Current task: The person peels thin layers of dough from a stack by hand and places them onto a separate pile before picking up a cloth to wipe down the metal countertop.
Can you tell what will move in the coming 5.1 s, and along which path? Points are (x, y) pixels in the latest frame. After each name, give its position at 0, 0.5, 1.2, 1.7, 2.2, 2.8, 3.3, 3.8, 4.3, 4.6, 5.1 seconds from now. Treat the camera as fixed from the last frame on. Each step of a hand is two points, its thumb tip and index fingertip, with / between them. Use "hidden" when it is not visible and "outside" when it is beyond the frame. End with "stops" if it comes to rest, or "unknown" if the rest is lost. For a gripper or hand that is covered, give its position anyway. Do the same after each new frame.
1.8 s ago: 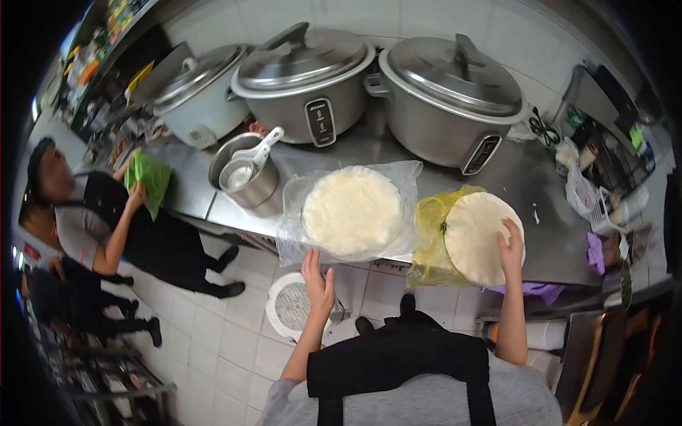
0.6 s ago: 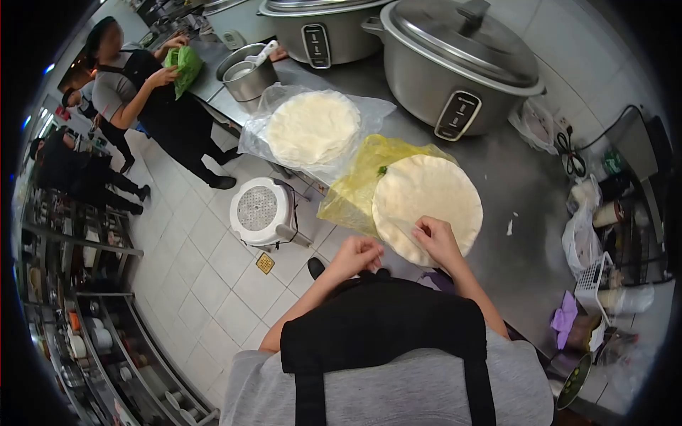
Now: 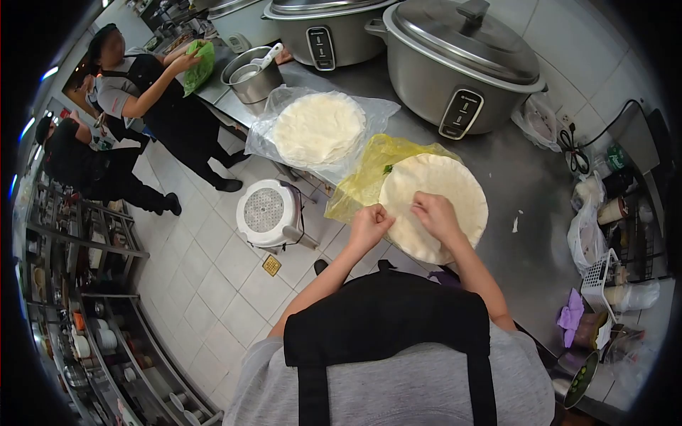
thin translucent dough sheet: (437, 203) (437, 203) (442, 204) (438, 200) (434, 196) (432, 195) (435, 201) (441, 202) (446, 208) (456, 214) (445, 204)
left hand: (393, 219)/(383, 221) (393, 208)/(384, 210) (408, 231)/(406, 215) (391, 189)/(388, 175) (395, 183)/(391, 173) (395, 180)/(397, 166) (395, 182)/(389, 161) (430, 232)/(417, 202) (414, 255)/(418, 226) (428, 250)/(450, 221) (441, 233)/(440, 229)
right hand: (413, 210)/(418, 208) (406, 195)/(411, 193) (430, 185)/(436, 188) (398, 188)/(403, 180) (397, 186)/(405, 179) (399, 176)/(400, 174) (407, 186)/(415, 181) (423, 190)/(427, 184) (434, 193)/(438, 192) (444, 183)/(444, 183) (436, 278)/(438, 255)

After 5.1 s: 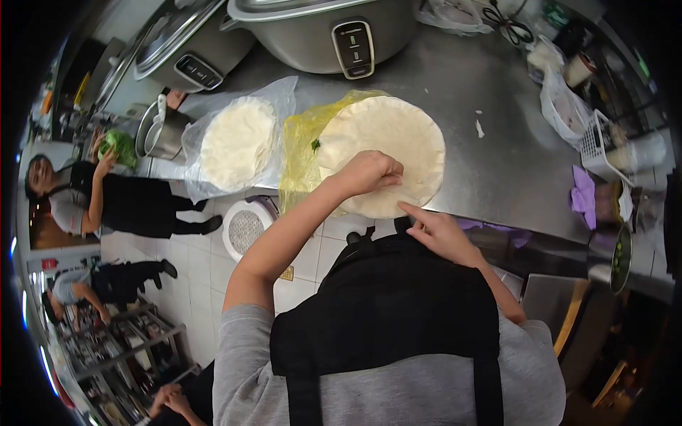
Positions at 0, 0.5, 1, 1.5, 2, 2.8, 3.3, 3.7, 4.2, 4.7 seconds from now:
thin translucent dough sheet: (384, 151) (384, 148) (383, 145) (384, 144) (382, 135) (371, 141) (393, 141) (384, 141) (371, 137) (361, 143)
left hand: (397, 182)/(394, 178) (401, 157)/(398, 153) (419, 183)/(425, 172) (423, 178)/(417, 172) (413, 158)/(412, 150) (429, 161)/(423, 158) (436, 161)/(430, 159) (434, 157)/(428, 156) (396, 131)/(392, 133) (423, 129)/(412, 110)
right hand: (412, 232)/(403, 207) (410, 226)/(401, 205) (429, 208)/(426, 185) (430, 219)/(429, 187) (435, 191)/(436, 178) (433, 158)/(435, 159) (434, 165)/(440, 161) (436, 171)/(437, 169) (431, 164)/(430, 142) (423, 130)/(421, 122)

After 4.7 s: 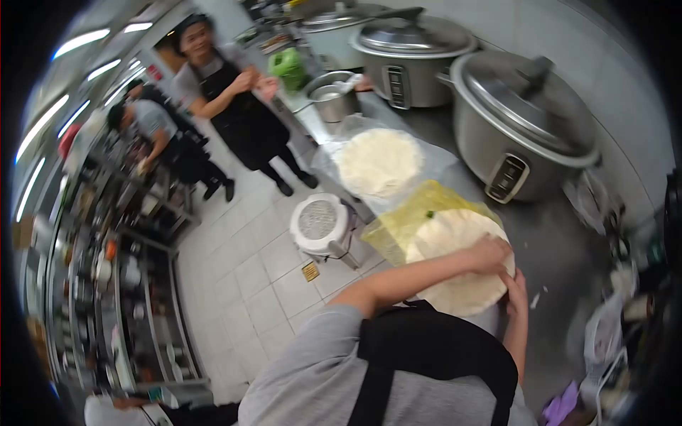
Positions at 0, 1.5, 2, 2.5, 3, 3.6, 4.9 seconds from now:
thin translucent dough sheet: (457, 243) (456, 236) (455, 236) (452, 248) (435, 244) (438, 250) (354, 168)
left hand: (501, 269)/(506, 251) (502, 244)/(501, 234) (497, 239)/(498, 233) (476, 224)/(464, 225) (425, 221)/(418, 224) (443, 251)/(441, 242) (326, 163)/(329, 148)
right hand: (501, 270)/(504, 263) (500, 259)/(499, 250) (503, 259)/(506, 245) (497, 251)/(497, 249) (498, 255)/(499, 253) (465, 264)/(468, 246) (379, 130)/(379, 131)

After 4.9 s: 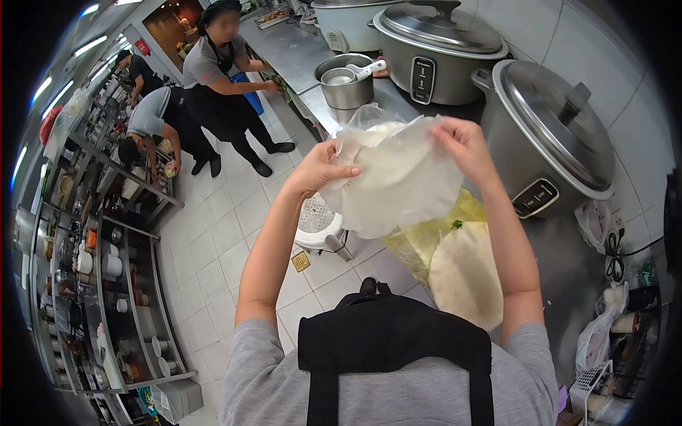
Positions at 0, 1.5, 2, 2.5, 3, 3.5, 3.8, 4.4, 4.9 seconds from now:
thin translucent dough sheet: (392, 177) (396, 157) stops
thin translucent dough sheet: (469, 275) (469, 275) (469, 275) (469, 275) (469, 275) (469, 275) (469, 275) (485, 263) (485, 262)
left hand: (361, 168)/(360, 148) (401, 166)/(390, 145) (398, 169)/(380, 142) (394, 164)/(377, 138) (403, 190)/(388, 162) (419, 284)/(423, 287) (447, 295)/(445, 288) (442, 283)/(439, 275) (449, 275)/(437, 287)
right hand: (430, 138)/(427, 138) (396, 153)/(407, 136) (401, 149)/(421, 134) (400, 151)/(415, 132) (411, 177)/(426, 156) (438, 308)/(453, 270) (444, 309)/(450, 276) (462, 278)/(463, 276) (464, 278)/(465, 279)

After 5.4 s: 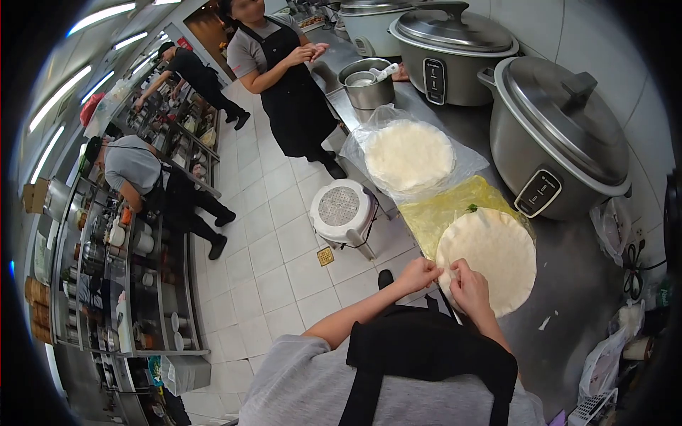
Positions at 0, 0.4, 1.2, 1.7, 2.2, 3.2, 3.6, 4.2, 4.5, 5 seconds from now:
left hand: (443, 269)/(432, 281) (445, 273)/(437, 285) (443, 274)/(436, 286) (445, 278)/(436, 288) (436, 269)/(425, 277) (440, 252)/(440, 255) (450, 251)/(447, 255) (456, 255)/(455, 251) (458, 254)/(453, 247) (460, 258)/(460, 256)
right hand: (456, 280)/(456, 267) (457, 281)/(460, 272) (455, 274)/(461, 274) (457, 281)/(461, 278) (467, 274)/(471, 275) (524, 268)/(532, 256) stops

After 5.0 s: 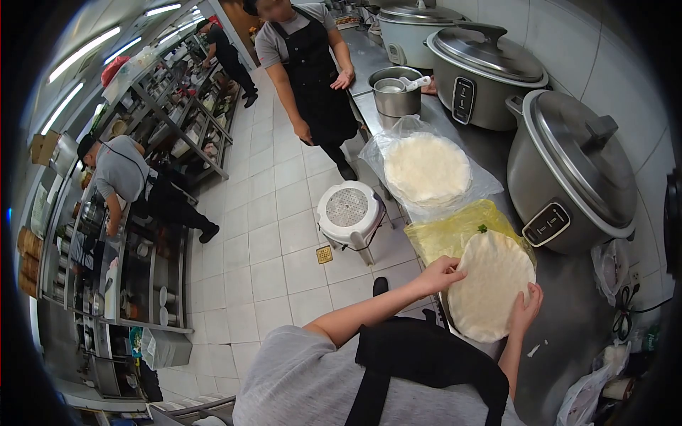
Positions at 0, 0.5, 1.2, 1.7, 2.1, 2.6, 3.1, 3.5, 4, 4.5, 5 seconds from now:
yellow plastic bag: (454, 232) (447, 247) (447, 264) stops
left hand: (465, 276)/(464, 274) (459, 284)/(457, 281) (454, 293)/(451, 300) (452, 295)/(452, 298) (461, 293)/(453, 298) (460, 296)/(456, 299) (458, 293)/(455, 300) (441, 295)/(446, 297) (439, 294)/(446, 295) (395, 275)/(397, 267) (447, 307)/(450, 303)
right hand: (522, 295)/(530, 285) (530, 285)/(535, 275) (458, 309)/(468, 293) (469, 309)/(473, 298) (463, 304)/(471, 298) (479, 298)/(480, 298) (460, 279)/(471, 277) (462, 299)/(467, 294) (458, 299)/(462, 300) (467, 301)/(471, 302) (465, 302)/(468, 300)

